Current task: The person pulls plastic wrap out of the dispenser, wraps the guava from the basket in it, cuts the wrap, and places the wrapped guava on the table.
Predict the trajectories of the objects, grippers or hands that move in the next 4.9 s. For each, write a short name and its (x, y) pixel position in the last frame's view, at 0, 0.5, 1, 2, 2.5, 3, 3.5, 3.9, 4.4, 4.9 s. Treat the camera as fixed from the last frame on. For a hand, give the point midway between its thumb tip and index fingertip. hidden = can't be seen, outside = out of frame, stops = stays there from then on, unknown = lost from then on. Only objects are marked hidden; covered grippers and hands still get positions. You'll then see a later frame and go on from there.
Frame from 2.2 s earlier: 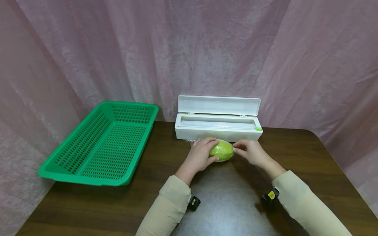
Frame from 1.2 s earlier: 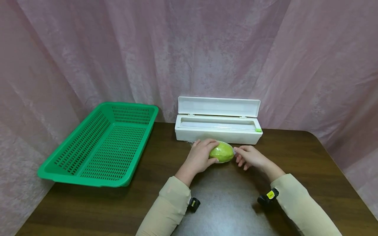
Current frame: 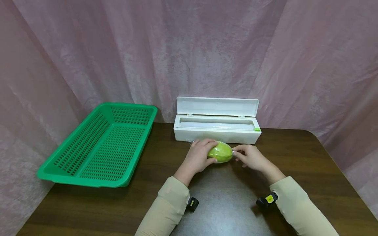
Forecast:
left hand: (215, 151) (216, 151) (215, 151) (198, 148) (193, 150) (196, 147) (200, 148) stops
right hand: (229, 152) (231, 154) (218, 151) (212, 152) (212, 151) unknown

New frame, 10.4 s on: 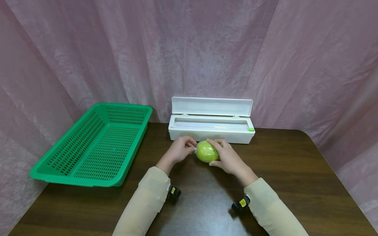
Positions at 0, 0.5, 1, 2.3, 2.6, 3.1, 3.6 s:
left hand: (194, 147) (195, 147) (194, 149) (195, 150) (195, 150) (195, 145) (203, 145)

